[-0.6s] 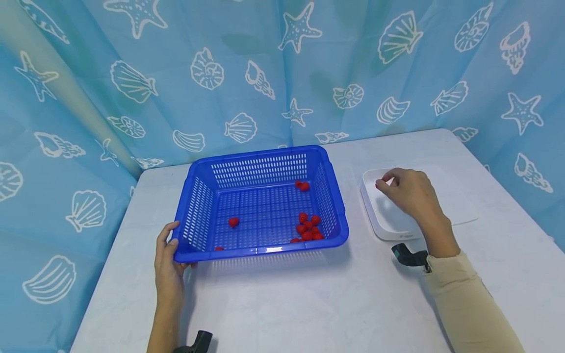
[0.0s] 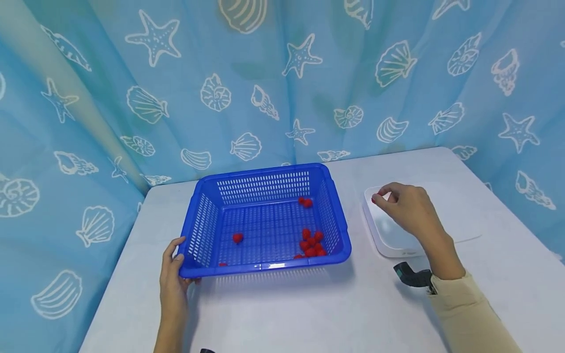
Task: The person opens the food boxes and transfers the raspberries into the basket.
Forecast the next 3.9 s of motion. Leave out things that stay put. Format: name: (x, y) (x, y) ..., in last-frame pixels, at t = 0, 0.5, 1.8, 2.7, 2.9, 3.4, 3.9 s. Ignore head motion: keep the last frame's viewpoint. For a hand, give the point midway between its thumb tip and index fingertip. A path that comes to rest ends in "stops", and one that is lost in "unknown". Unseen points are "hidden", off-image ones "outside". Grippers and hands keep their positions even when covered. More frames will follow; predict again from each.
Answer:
red raspberry: (373, 197) (366, 199) (327, 225) hidden hidden hidden hidden
right hand: (378, 196) (370, 197) (333, 219) (369, 196) (379, 191) (395, 186) (399, 190)

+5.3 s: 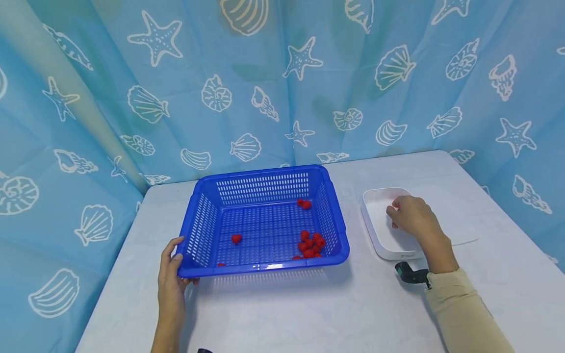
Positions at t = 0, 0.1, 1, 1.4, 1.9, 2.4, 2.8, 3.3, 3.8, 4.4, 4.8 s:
red raspberry: (396, 205) (398, 204) (388, 203) (381, 207) (378, 207) (375, 208) (372, 208) (372, 209) (375, 201) (366, 196) (357, 199)
right hand: (392, 206) (393, 208) (388, 206) (386, 208) (382, 210) (382, 211) (377, 210) (377, 212) (380, 205) (373, 200) (365, 204)

